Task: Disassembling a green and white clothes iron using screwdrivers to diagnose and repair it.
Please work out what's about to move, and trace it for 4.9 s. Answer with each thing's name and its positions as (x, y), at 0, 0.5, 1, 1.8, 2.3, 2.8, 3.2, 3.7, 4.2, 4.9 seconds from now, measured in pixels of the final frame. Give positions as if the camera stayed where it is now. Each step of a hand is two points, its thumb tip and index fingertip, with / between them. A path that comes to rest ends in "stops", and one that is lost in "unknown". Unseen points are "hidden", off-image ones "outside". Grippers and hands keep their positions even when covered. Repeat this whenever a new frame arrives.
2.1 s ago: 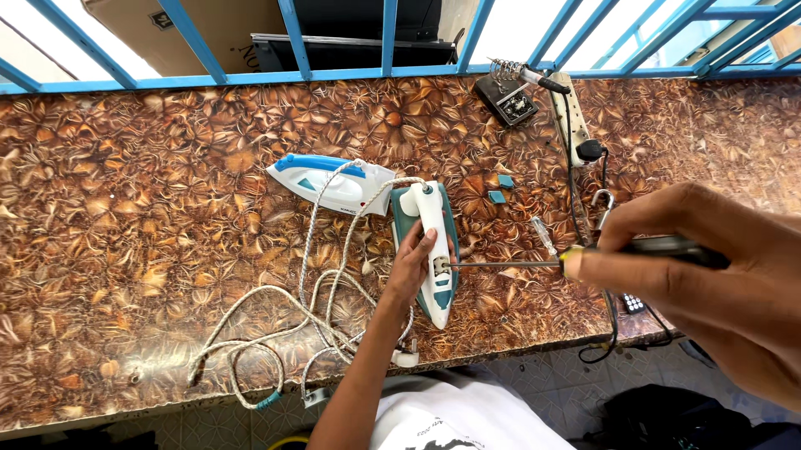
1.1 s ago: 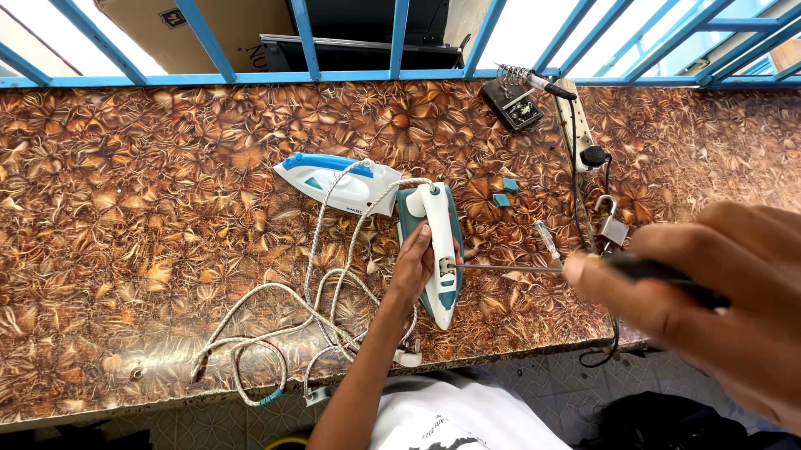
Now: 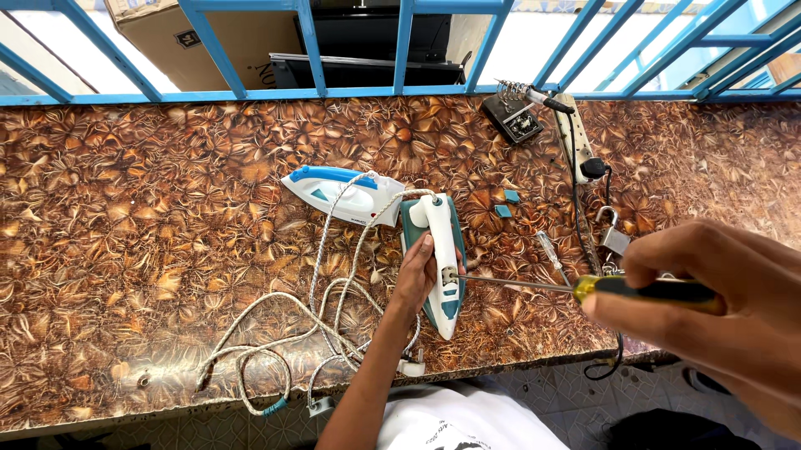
long screwdriver with black and yellow handle: (583, 290) (579, 273) (589, 258) (605, 285) (605, 267) (626, 279) (620, 283) (629, 286) (634, 280) (643, 366)
left hand: (432, 240)/(446, 234) (432, 241)/(446, 233) (433, 241)/(447, 233) (432, 240)/(448, 234) (433, 241)/(449, 230) (432, 241)/(449, 229) (432, 240)/(449, 229) (431, 240)/(449, 230) (431, 239)/(449, 230) (443, 261)/(433, 249)
right hand: (646, 307)/(588, 308) (639, 336)/(600, 307) (611, 319)/(606, 232) (672, 336)/(620, 279) (645, 344)/(630, 238) (718, 305)/(641, 282) (709, 307)/(651, 286) (675, 331)/(657, 263) (687, 321)/(659, 303) unknown

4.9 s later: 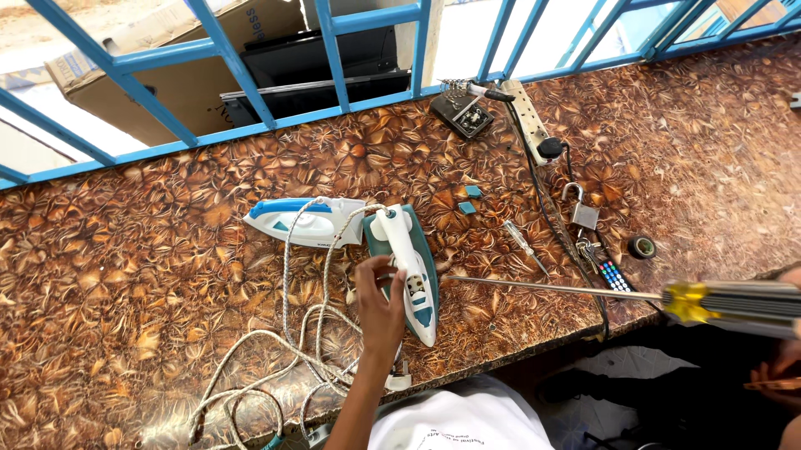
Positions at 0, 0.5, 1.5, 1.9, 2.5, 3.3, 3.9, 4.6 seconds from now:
long screwdriver with black and yellow handle: (614, 341) (634, 354) (551, 263) (561, 254) (596, 270) (582, 316) (574, 282) (501, 268)
left hand: (403, 272)/(392, 261) (404, 292)/(407, 288) (404, 263)/(370, 251) (407, 260)/(382, 229) (408, 268)/(387, 246) (385, 251)/(374, 228) (384, 283)/(386, 274) (397, 284)/(393, 279)

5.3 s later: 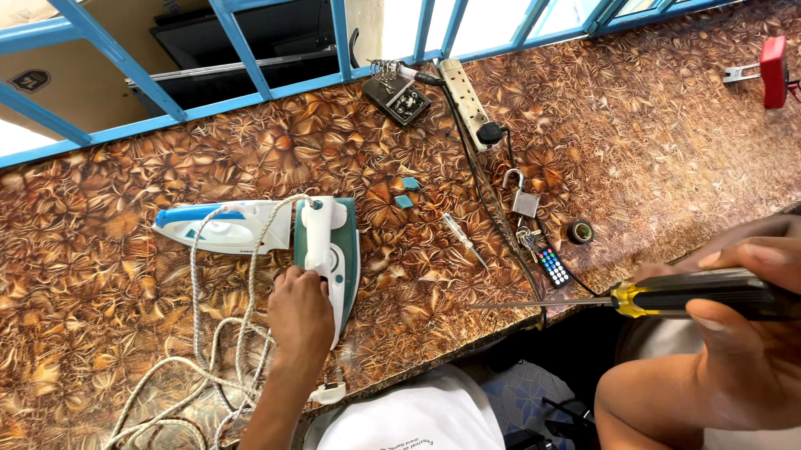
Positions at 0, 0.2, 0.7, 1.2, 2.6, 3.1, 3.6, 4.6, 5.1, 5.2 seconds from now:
green and white clothes iron: (327, 260) (327, 256) (326, 253) (323, 247) (297, 253) (296, 253) (302, 254) (253, 255) (226, 275) (226, 275)
long screwdriver with black and yellow handle: (619, 300) (622, 275) (594, 233) (490, 268) (103, 263) (136, 263) (115, 300) (71, 293) (96, 259) (195, 233)
left hand: (325, 285)/(315, 285) (322, 286)/(313, 281) (323, 289)/(323, 282) (332, 299)/(318, 288) (314, 311)/(297, 298) (315, 312)/(295, 299) (319, 310)/(299, 298) (257, 291)/(279, 277) (273, 279)/(268, 271) (280, 272)/(266, 267)
right hand: (648, 296)/(743, 276) (684, 255)/(726, 225) (658, 207)/(670, 172) (623, 312)/(588, 281) outside/(175, 262) (32, 299)/(217, 259) (126, 413)/(116, 265) (55, 286)/(116, 310) (109, 310)/(170, 124) (157, 267)/(220, 168)

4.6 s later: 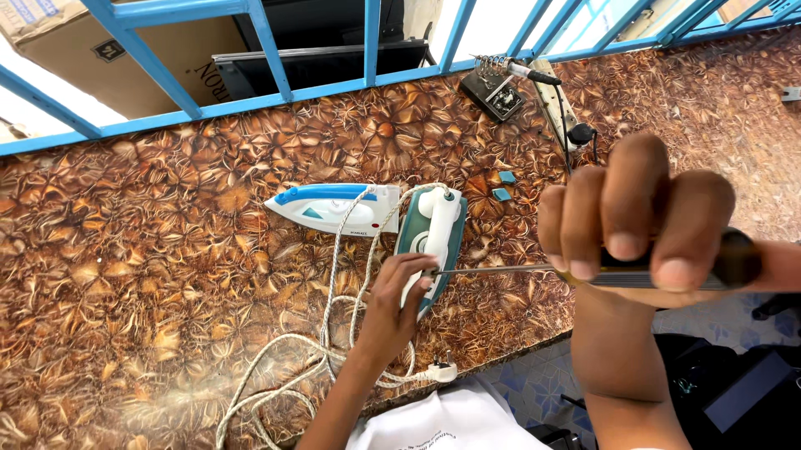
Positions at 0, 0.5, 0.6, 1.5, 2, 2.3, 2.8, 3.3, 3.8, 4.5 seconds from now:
green and white clothes iron: (429, 244) (436, 261) (436, 261) (431, 253) (429, 242) (429, 242) (430, 242) (435, 247) (431, 254) (431, 254)
long screwdriver with black and yellow handle: (582, 269) (551, 241) (544, 223) (629, 243) (688, 281) (694, 273) (691, 256) (800, 284) (625, 250) (650, 287)
left hand: (425, 278)/(436, 266) (491, 268)/(477, 260) (494, 261)/(472, 256) (420, 279)/(425, 273) (418, 290)/(419, 278) (418, 291)/(423, 279) (432, 275)/(422, 269) (452, 284)/(446, 282) (524, 272)/(523, 275) (505, 287)/(511, 286)
right hand: (791, 262)/(671, 285) (794, 284)/(633, 131) (531, 251)/(553, 166) (553, 259)/(525, 216) (603, 274)/(577, 231) (613, 273)/(586, 230) (608, 260)/(583, 222) (735, 281)/(692, 245) (619, 271)/(603, 262) (644, 294)/(617, 296)

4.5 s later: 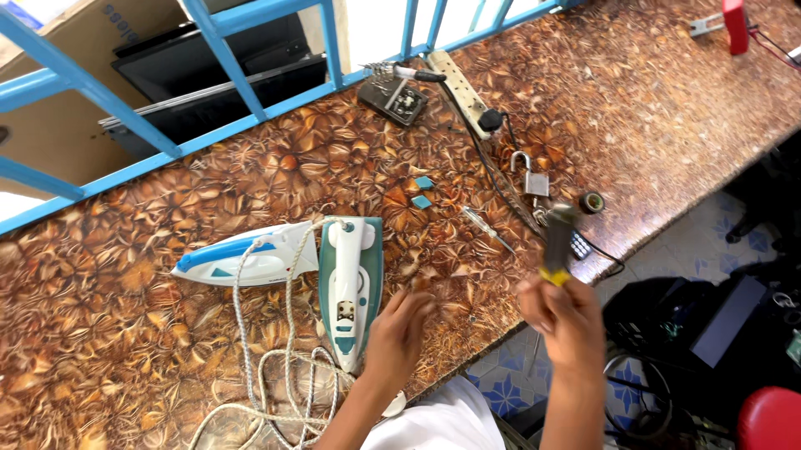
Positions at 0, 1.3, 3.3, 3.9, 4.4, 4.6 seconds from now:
green and white clothes iron: (349, 288) (343, 279) (336, 261) (322, 279) stops
long screwdriver with black and yellow handle: (552, 281) (296, 319) (400, 329) (496, 298) (494, 332) (527, 375)
left hand: (425, 305)/(433, 301) (358, 330)/(333, 303) (369, 310)/(333, 274) (354, 317)/(324, 290) (321, 246)/(348, 250) (318, 241)/(347, 256)
right hand: (547, 290)/(524, 297) (277, 329)/(316, 276) (530, 277)/(508, 312) (576, 301)/(538, 254) (546, 379)/(552, 350) (550, 406)/(540, 370)

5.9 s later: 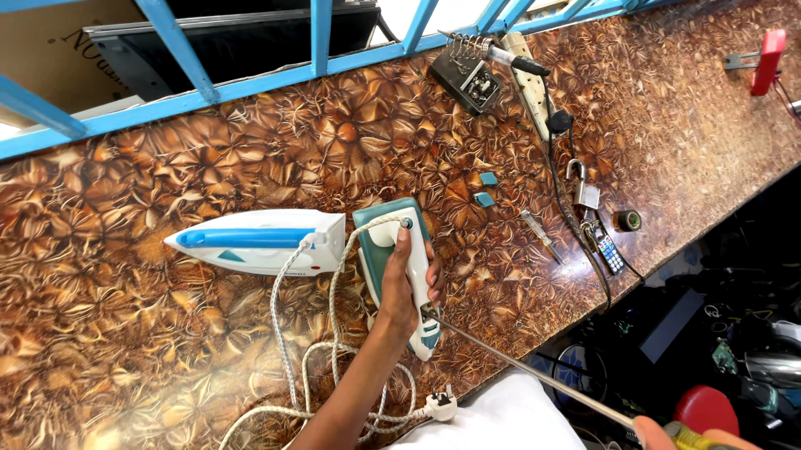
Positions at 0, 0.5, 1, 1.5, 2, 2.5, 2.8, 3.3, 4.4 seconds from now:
green and white clothes iron: (408, 273) (406, 288) (410, 293) (413, 289) (418, 291) (412, 292) (409, 292) (405, 281) (417, 314)
long screwdriver with black and yellow handle: hidden outside (677, 412) (696, 388) (594, 325) (499, 286) (560, 331) stops
left hand: (400, 231)/(432, 256) (386, 242)/(429, 256) (383, 249)/(427, 260) (398, 282)/(412, 264) (405, 291)/(416, 271) (404, 294)/(413, 268) (402, 294)/(407, 263) (405, 291)/(397, 258) (376, 315)/(353, 252)

